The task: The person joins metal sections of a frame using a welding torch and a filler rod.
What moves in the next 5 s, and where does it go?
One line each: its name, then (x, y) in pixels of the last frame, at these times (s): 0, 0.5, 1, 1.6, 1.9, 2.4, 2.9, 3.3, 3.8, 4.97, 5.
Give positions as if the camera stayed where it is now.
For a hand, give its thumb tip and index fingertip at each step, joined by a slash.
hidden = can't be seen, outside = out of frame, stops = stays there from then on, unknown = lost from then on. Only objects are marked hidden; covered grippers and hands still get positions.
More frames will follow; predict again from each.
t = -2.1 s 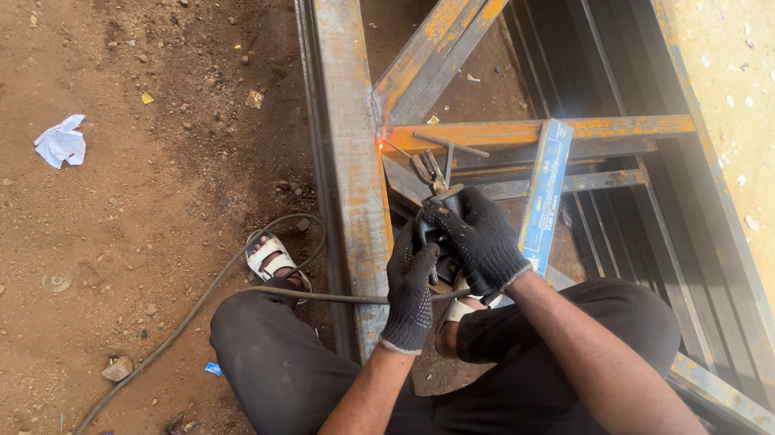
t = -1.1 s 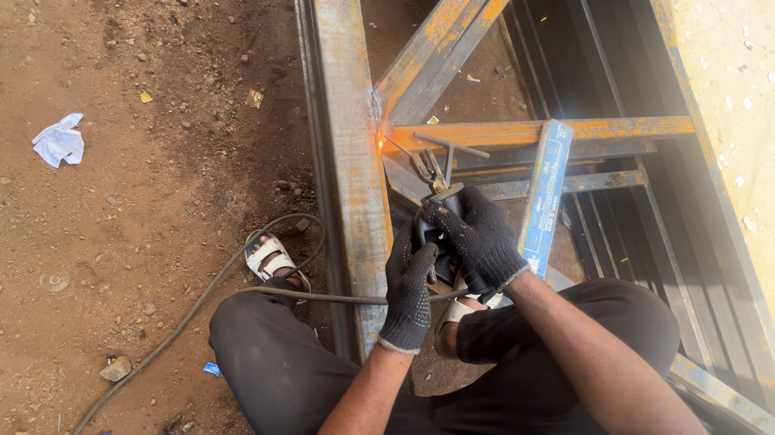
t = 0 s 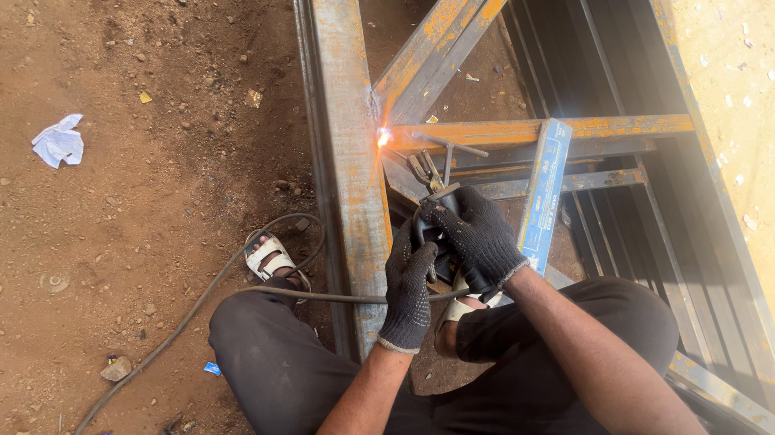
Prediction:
welding electrode holder with rod: (444, 213) (447, 213) (447, 212) (446, 212) (446, 213) (448, 214) (463, 215) (474, 214) (456, 214) stops
left hand: (433, 247)/(424, 217) (431, 247)/(426, 216) (432, 245)/(430, 218) (430, 247)/(425, 221) (432, 246)/(425, 217) (431, 246)/(425, 218) (438, 247)/(434, 217) stops
right hand: (431, 211)/(447, 208) (432, 211)/(448, 210) (433, 211)/(447, 211) (431, 213)/(439, 207) (432, 211)/(443, 213) (430, 211)/(446, 216) (461, 190)/(449, 192) (465, 189)/(461, 188) (436, 200)/(453, 205) (440, 204)/(447, 203) (440, 204)/(446, 203)

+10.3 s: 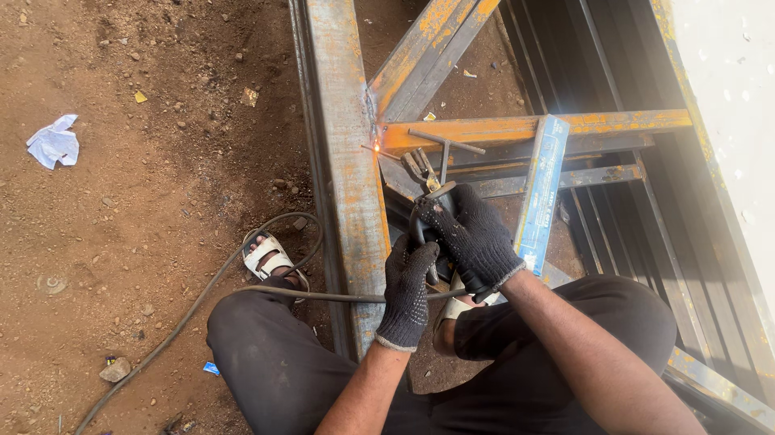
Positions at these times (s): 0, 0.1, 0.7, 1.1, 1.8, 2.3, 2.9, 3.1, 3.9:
left hand: (434, 246)/(434, 242) (434, 247)/(433, 246) (442, 260)/(445, 251) (442, 257)/(443, 250) (436, 255)/(441, 245) stops
right hand: (428, 210)/(447, 205) (425, 212)/(445, 209) (425, 233)/(453, 211) (421, 237)/(456, 213) (415, 236)/(446, 213) stops

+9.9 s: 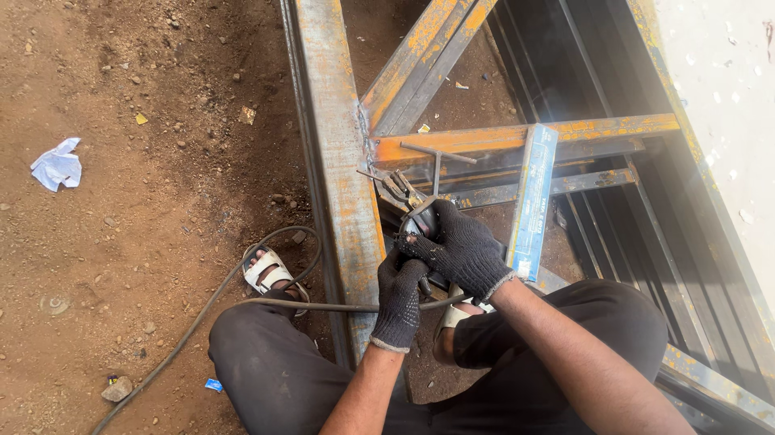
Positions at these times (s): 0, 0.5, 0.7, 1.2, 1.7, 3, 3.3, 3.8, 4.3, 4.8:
right hand: (405, 244)/(433, 209) (405, 246)/(430, 213) (405, 245)/(426, 213) (405, 246)/(427, 218) (405, 247)/(428, 218) (457, 189)/(459, 182) (426, 235)/(447, 186) (418, 237)/(444, 191) (416, 236)/(442, 195) (416, 237)/(437, 200)

